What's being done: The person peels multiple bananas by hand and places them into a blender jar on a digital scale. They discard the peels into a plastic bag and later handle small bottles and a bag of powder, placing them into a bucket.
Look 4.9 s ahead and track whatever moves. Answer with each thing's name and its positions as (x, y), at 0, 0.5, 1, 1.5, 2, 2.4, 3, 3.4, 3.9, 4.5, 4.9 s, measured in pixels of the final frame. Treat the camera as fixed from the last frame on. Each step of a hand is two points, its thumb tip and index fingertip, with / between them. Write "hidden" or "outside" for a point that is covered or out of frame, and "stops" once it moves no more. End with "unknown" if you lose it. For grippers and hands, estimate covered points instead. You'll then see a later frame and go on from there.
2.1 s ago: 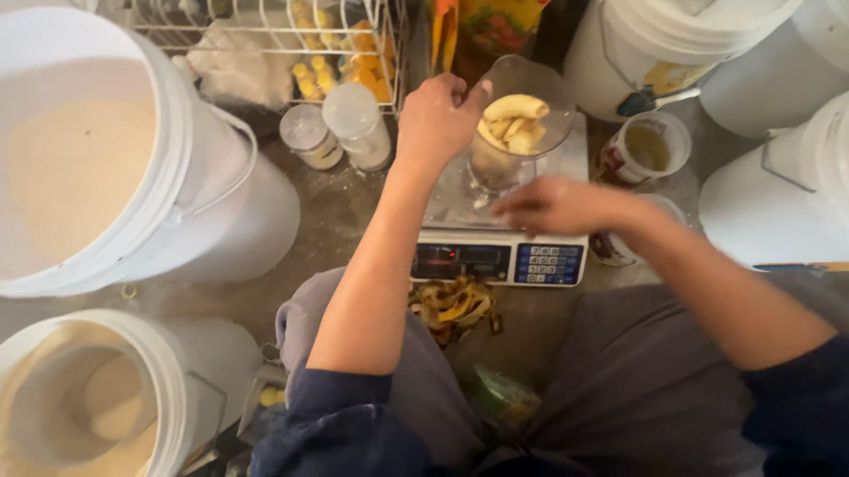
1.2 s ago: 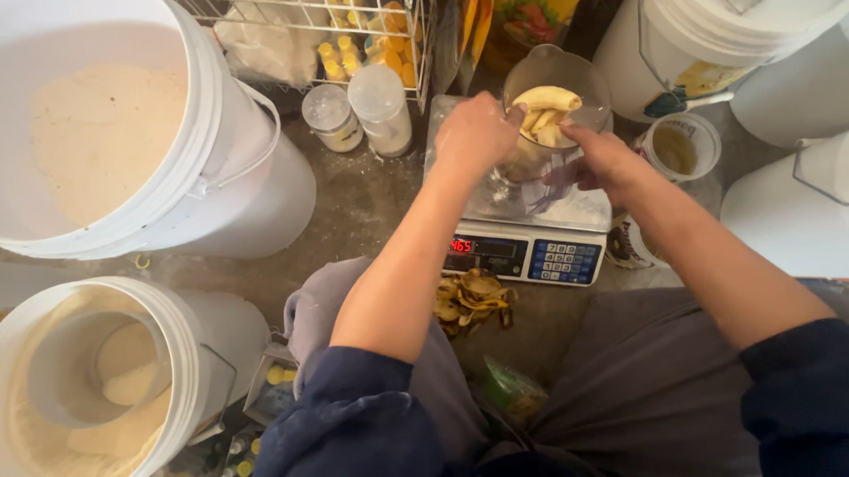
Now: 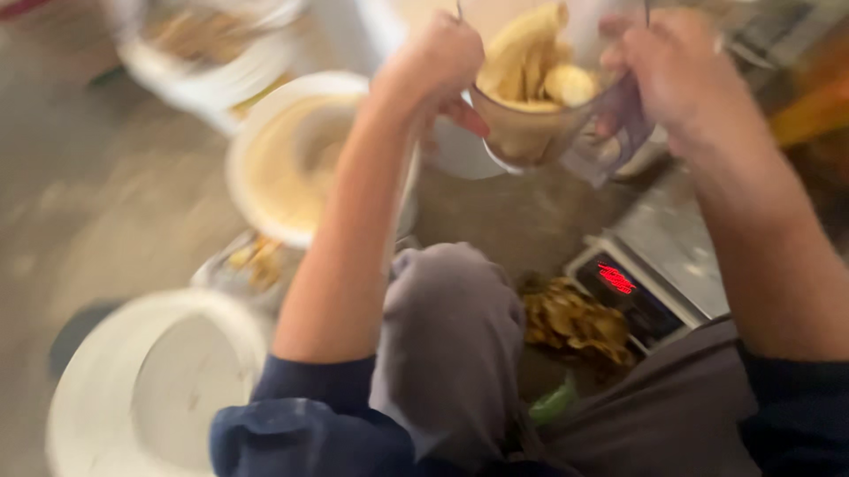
clear blender jar of peeled bananas: (544, 80) (187, 112) (205, 188) (216, 191) stops
large clear plastic bag of bananas: (199, 37) (250, 43) (253, 38) (261, 36) (256, 46) (267, 48) (242, 44) (313, 58) stops
ripe spotted banana: hidden hidden hidden hidden hidden (304, 28) (292, 56) (220, 163) (178, 183) (196, 153) (197, 153)
left hand: (457, 55)/(461, 54) (96, 148)/(117, 126) (183, 206)/(181, 202) (235, 106)/(197, 84) (323, 68)/(325, 65) (324, 79)/(326, 69) (289, 61)/(253, 29) (197, 156)/(236, 170) (165, 192)/(204, 183) (177, 155)/(219, 136) (179, 146)/(205, 146)
right hand: (628, 42)/(601, 42) (241, 26)/(255, 43) outside (364, 13)/(357, 11) (354, 30)/(356, 28) (314, 44)/(322, 39) (327, 47)/(296, 31) (210, 145)/(204, 128) (211, 177)/(212, 174) (223, 143)/(243, 158) (207, 145)/(225, 140)

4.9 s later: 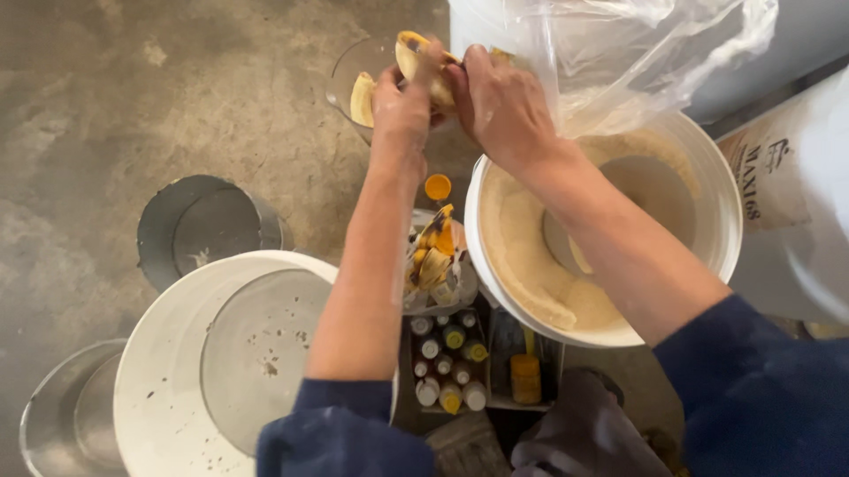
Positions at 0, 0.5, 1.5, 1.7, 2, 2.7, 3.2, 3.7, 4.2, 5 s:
ripe spotted banana: (427, 66) (411, 47) outside outside (633, 450) hidden hidden hidden hidden hidden
bunch of banana peels: (649, 476) (649, 476) (649, 476) (649, 476) outside (599, 476) (613, 475) outside outside outside
left hand: (416, 44)/(431, 57) (410, 60)/(422, 56) outside outside/(753, 470) (641, 446)/(624, 402) (638, 456)/(616, 463) (634, 455)/(603, 446) (607, 405)/(591, 415) outside outside
right hand: (453, 70)/(472, 77) (456, 23)/(460, 31) outside outside outside (589, 466)/outside (597, 449)/(622, 468) outside outside outside

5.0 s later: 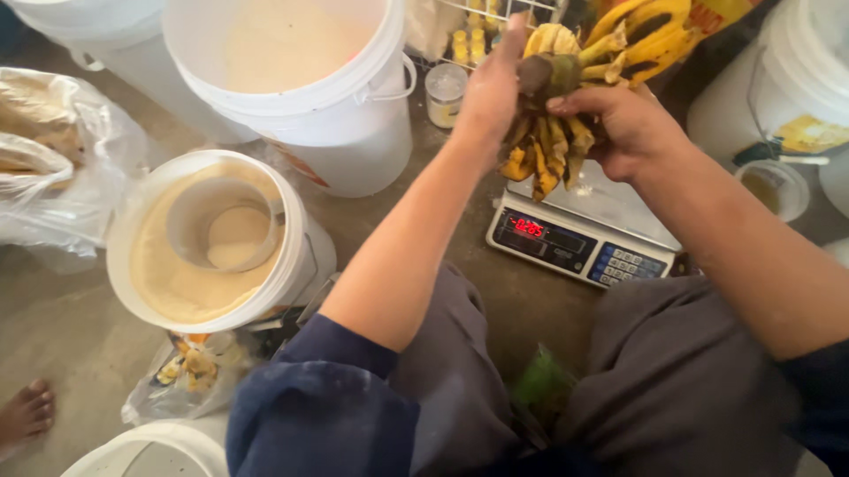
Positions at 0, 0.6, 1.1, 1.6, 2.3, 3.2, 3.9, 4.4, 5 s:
bunch of banana peels: (577, 99) (626, 99) (603, 92) (226, 128) (109, 384) (216, 334) (175, 388) stops
small plastic bag of scraps: (183, 375) (183, 375) (183, 375) (183, 375) (208, 378) (176, 367) (183, 378) stops
left hand: (517, 24)/(534, 51) (557, 32)/(551, 47) (538, 24)/(545, 43) (82, 106)/(168, 84) (146, 394)/(145, 392) (138, 389)/(145, 391) (127, 388)/(128, 394) (200, 282)/(200, 287) (193, 308)/(190, 300)
right hand: (561, 107)/(551, 82) (605, 112)/(601, 86) (584, 108)/(582, 82) (230, 130)/(217, 109) (157, 384)/(109, 352) (213, 396)/(200, 383) (247, 340)/(241, 341) (194, 337)/(179, 328) (203, 334)/(195, 327)

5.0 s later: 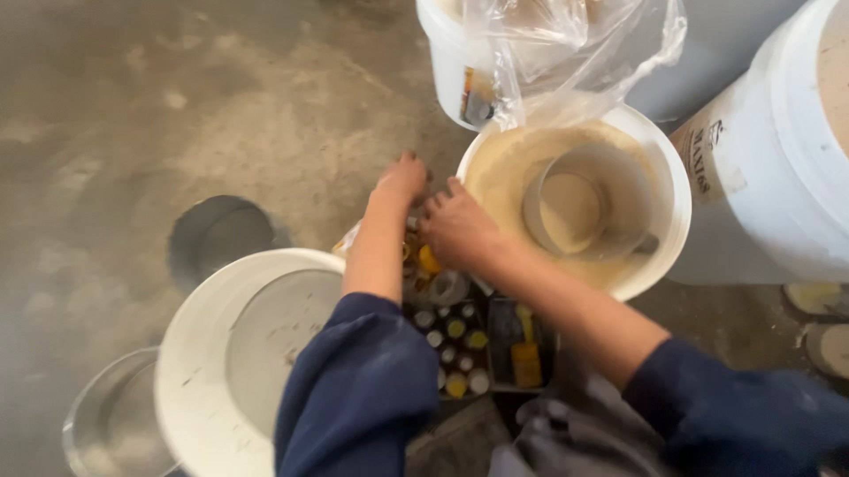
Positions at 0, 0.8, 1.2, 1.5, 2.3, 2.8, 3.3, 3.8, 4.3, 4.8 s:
box of small bottles: (452, 351) (452, 351) (452, 351) (432, 340) (512, 339) (600, 356) (698, 359) (718, 366) (725, 364) (732, 367)
box with yellow jar and spoon: (521, 347) (521, 347) (521, 347) (521, 347) (662, 351) (747, 371) (845, 366) outside stops
small cream-labelled dropper bottle: hidden hidden hidden hidden hidden hidden hidden (799, 398) outside outside
left hand: (423, 187)/(425, 177) (434, 252)/(430, 223) (583, 279)/(565, 256) (419, 343)/(413, 340) (513, 342)/(480, 309) (579, 319)/(562, 307) (674, 352)/(658, 338) (679, 319)/(671, 306) (665, 393)/(685, 375) (671, 378)/(686, 366)
right hand: (435, 238)/(434, 223) (544, 274)/(543, 257) (594, 299)/(589, 275) (543, 365)/(558, 367) (678, 372)/(669, 357) (744, 373)/(757, 357) (769, 407)/(764, 385) (757, 403)/(764, 387) outside (714, 406)/(728, 393)

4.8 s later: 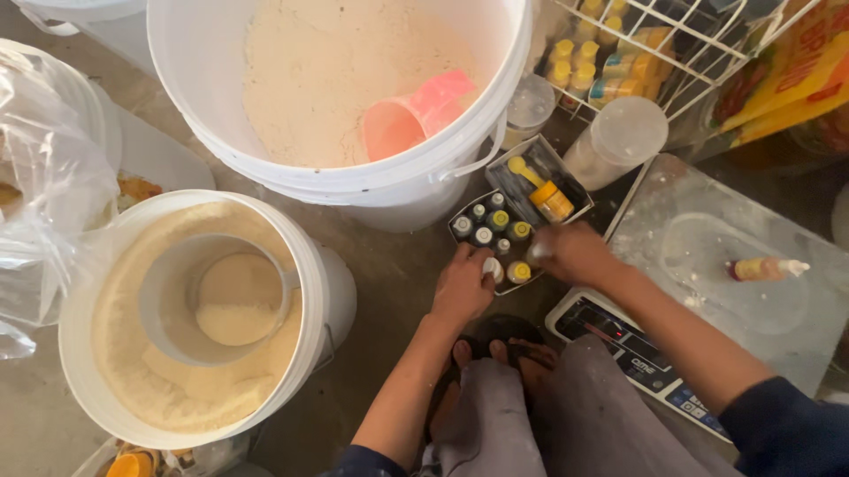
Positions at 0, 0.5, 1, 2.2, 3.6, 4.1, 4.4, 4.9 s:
small dark dropper bottle: hidden hidden hidden hidden hidden hidden (530, 202) (612, 233)
left hand: (488, 277)/(491, 255) (502, 258)/(504, 228) (582, 144)/(592, 111) (580, 102)/(585, 93) (537, 174)/(547, 161) (486, 211)/(484, 204) (519, 214)/(523, 195) (700, 267)/(709, 256)
right hand: (536, 261)/(536, 241) (533, 225)/(528, 198) outside outside outside unknown

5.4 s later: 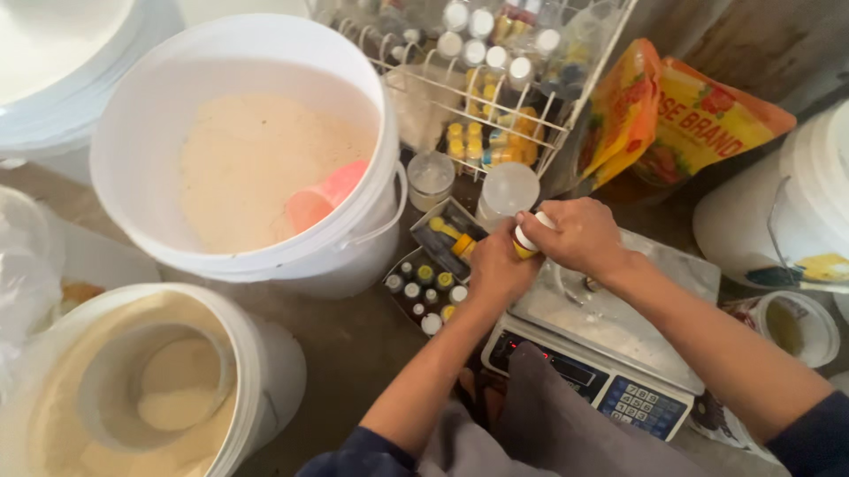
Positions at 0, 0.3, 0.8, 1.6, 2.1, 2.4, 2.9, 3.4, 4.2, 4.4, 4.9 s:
flavoring bottle with red and yellow label: (527, 238) (488, 246) (349, 282) outside outside outside outside (374, 258) (653, 234) (655, 232) (642, 198)
white bottle cap: (544, 220) (508, 228) (348, 260) outside outside outside outside (386, 230) (678, 224) (677, 234) (679, 199)
left hand: (549, 251)/(532, 230) (503, 275)/(498, 247) (374, 303)/(362, 272) outside outside outside outside (384, 282)/(354, 261) (644, 251)/(639, 222) (637, 226)/(644, 207) (657, 221)/(633, 170)
right hand: (525, 222)/(553, 231) (505, 257)/(487, 216) (351, 282)/(338, 251) outside outside outside outside (359, 206)/(392, 149) (687, 227)/(687, 213) (677, 211)/(679, 252) (689, 181)/(680, 213)

